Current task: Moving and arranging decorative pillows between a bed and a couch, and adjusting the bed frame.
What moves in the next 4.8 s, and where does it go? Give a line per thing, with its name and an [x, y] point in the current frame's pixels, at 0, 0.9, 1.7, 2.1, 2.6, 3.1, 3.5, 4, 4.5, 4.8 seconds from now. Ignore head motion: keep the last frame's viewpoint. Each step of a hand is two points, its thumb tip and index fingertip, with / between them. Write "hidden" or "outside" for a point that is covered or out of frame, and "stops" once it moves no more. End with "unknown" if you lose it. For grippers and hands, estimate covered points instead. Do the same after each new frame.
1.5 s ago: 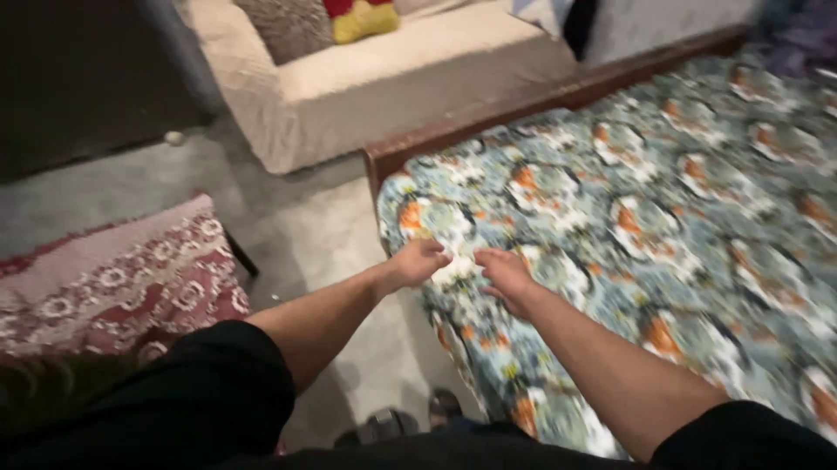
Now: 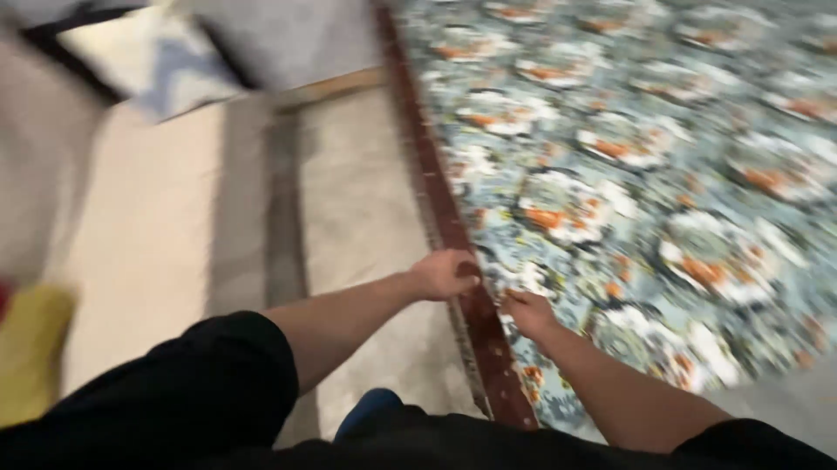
floral bed sheet: [641, 170] [641, 170] [537, 206] [534, 211] [532, 216] [539, 217] [538, 228] [542, 222] [544, 219] [528, 199]
left hand: [475, 284]/[474, 265] [504, 217]/[519, 214] [512, 216]/[512, 217] [489, 223]/[491, 227] [490, 233]/[491, 234] [496, 240]/[488, 244] [498, 253]/[475, 259] [512, 247]/[496, 254] [509, 246]/[501, 252] [470, 175]/[471, 180]
right hand: [506, 303]/[501, 306] [520, 257]/[535, 262] [527, 244]/[528, 247] [515, 251]/[520, 253] [510, 264]/[510, 264] [511, 267]/[492, 283] [514, 265]/[492, 289] [522, 263]/[503, 293] [511, 277]/[507, 296] [491, 210]/[489, 214]

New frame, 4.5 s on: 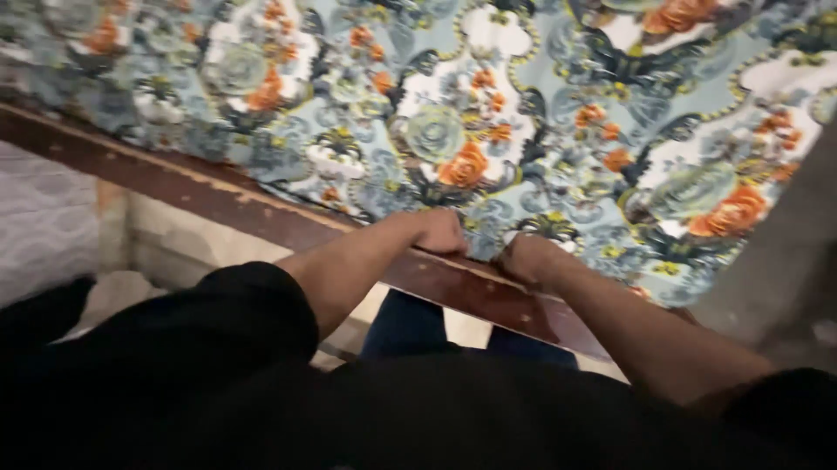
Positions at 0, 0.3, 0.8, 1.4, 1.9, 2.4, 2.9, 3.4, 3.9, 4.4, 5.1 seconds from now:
floral bed sheet: [438, 111] [362, 91] [244, 62] [246, 72] [240, 67] [400, 120] [415, 115] [315, 108] [282, 105] [285, 106] [313, 79]
left hand: [460, 245]/[458, 246] [326, 201]/[333, 196] [337, 196]/[349, 198] [346, 200]/[348, 219] [255, 159]/[263, 152] [429, 219]/[420, 211] [404, 203]/[411, 197] [346, 171]/[347, 169] [336, 175]/[342, 171] [315, 176]/[328, 164] [323, 185]/[324, 179]
right hand: [495, 258]/[508, 263] [394, 211]/[395, 208] [322, 199]/[338, 221] [355, 205]/[384, 222] [287, 177]/[291, 158] [443, 214]/[449, 218] [423, 205]/[430, 216] [363, 200]/[364, 196] [347, 205]/[352, 197] [334, 196]/[338, 194] [329, 183]/[344, 190]

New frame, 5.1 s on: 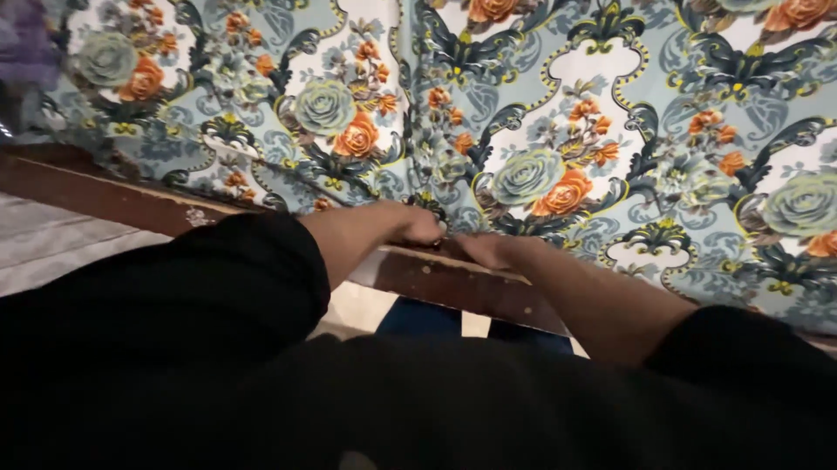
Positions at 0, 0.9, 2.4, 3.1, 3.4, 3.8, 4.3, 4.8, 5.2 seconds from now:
floral bed sheet: [471, 117] [377, 112] [291, 79] [367, 87] [361, 21] outside outside outside outside
crumpled purple cloth: [24, 46] [24, 46] [24, 46] [24, 46] [24, 46] outside [144, 33] [195, 37] [195, 37]
left hand: [441, 241]/[433, 238] [300, 205]/[299, 193] [201, 179]/[206, 177] [260, 195]/[269, 192] [246, 171]/[265, 172] [146, 55]/[120, 32] [163, 76]/[158, 74] [178, 52]/[181, 54] [132, 32]/[151, 48]
right hand: [455, 236]/[460, 247] [356, 230]/[355, 210] [278, 208]/[286, 217] [310, 206]/[312, 202] [297, 179]/[316, 193] [154, 75]/[182, 92] [97, 37]/[128, 58] [97, 45]/[120, 53] [89, 61]/[108, 56]

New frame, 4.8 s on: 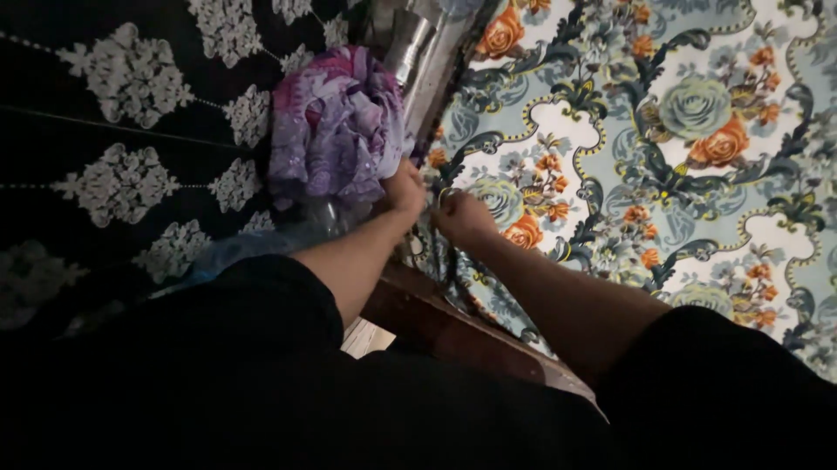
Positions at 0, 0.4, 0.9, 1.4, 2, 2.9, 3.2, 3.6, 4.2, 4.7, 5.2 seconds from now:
floral bed sheet: [641, 163] [661, 150] [651, 143] [658, 140] [687, 180] [644, 182] [642, 181] [711, 184] outside outside hidden
left hand: [421, 185]/[420, 185] [390, 162]/[400, 179] [404, 208]/[388, 206] [418, 206]/[410, 239] [427, 231]/[416, 240] [408, 279]/[412, 274] [428, 281]/[419, 274] [458, 272]/[447, 262] outside outside outside
right hand: [434, 215]/[446, 222] [422, 231]/[425, 219] [433, 249]/[415, 219] [437, 263]/[409, 225] [466, 295]/[456, 287] [429, 303]/[423, 299] [416, 303]/[418, 297] [472, 285]/[460, 266] outside outside outside

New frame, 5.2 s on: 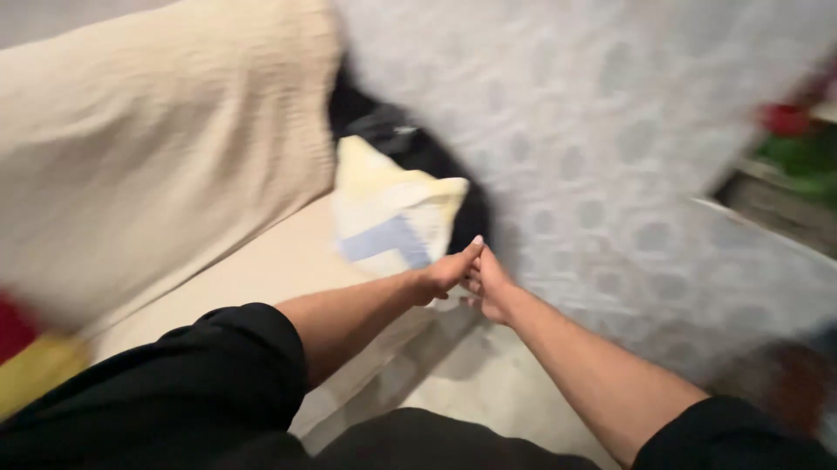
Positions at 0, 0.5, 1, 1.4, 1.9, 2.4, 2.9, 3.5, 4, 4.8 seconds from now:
yellow, white and blue chevron pillow: [392, 215] [392, 215] [405, 181] [368, 175] [323, 168] [330, 154] stops
red and yellow smiley pillow: [29, 359] [29, 359] [29, 359] [29, 359] [29, 359] [29, 359] [29, 359] [77, 331] [61, 346] [162, 268]
left hand: [476, 235]/[485, 272] [367, 223]/[366, 235] [382, 161]/[352, 157] [318, 179]/[318, 183] [271, 173]/[275, 175] [265, 217]/[267, 221] [73, 316]/[68, 321] outside outside [63, 292]/[58, 278]
right hand: [481, 241]/[457, 257] [380, 217]/[397, 205] [438, 177]/[451, 186] [399, 148]/[405, 150] [340, 109]/[354, 110] [270, 195]/[283, 194] [104, 301]/[128, 293] [29, 301]/[20, 263] [34, 291]/[43, 282] [155, 242]/[154, 229]

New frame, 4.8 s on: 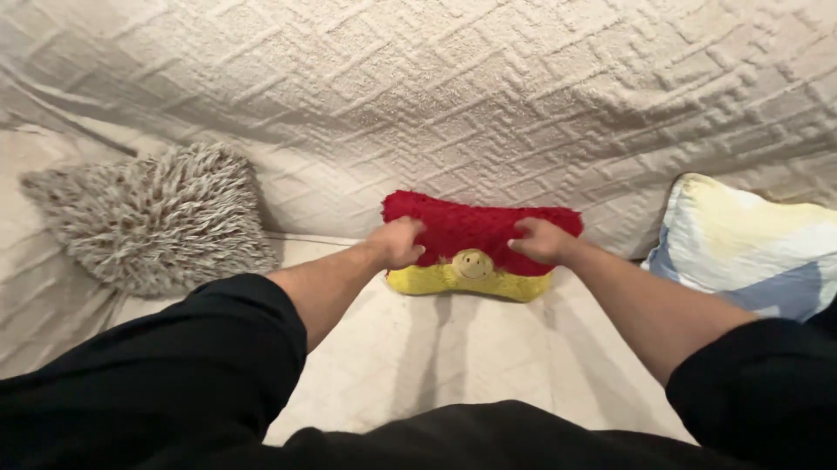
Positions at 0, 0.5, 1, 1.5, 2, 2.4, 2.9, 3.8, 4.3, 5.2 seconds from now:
left hand: [420, 249]/[422, 227] [359, 289]/[356, 292] [162, 315]/[187, 339] outside outside outside unknown
right hand: [512, 246]/[517, 225] [461, 304]/[466, 306] [242, 356]/[247, 382] outside outside outside unknown

